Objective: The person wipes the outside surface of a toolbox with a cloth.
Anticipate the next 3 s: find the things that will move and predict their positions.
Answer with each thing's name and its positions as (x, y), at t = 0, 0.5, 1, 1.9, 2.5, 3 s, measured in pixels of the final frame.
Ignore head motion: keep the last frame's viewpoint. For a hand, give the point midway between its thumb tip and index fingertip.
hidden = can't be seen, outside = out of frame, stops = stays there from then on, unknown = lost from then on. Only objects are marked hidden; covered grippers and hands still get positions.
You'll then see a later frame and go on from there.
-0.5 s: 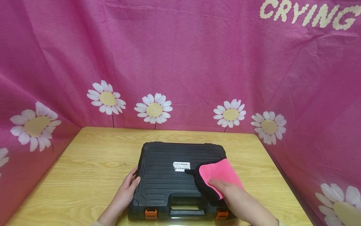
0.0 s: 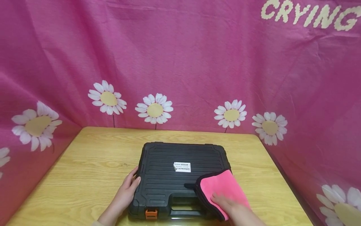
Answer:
pink cloth with black trim: hidden (221, 191) (258, 168) (246, 158) (244, 167) (248, 175)

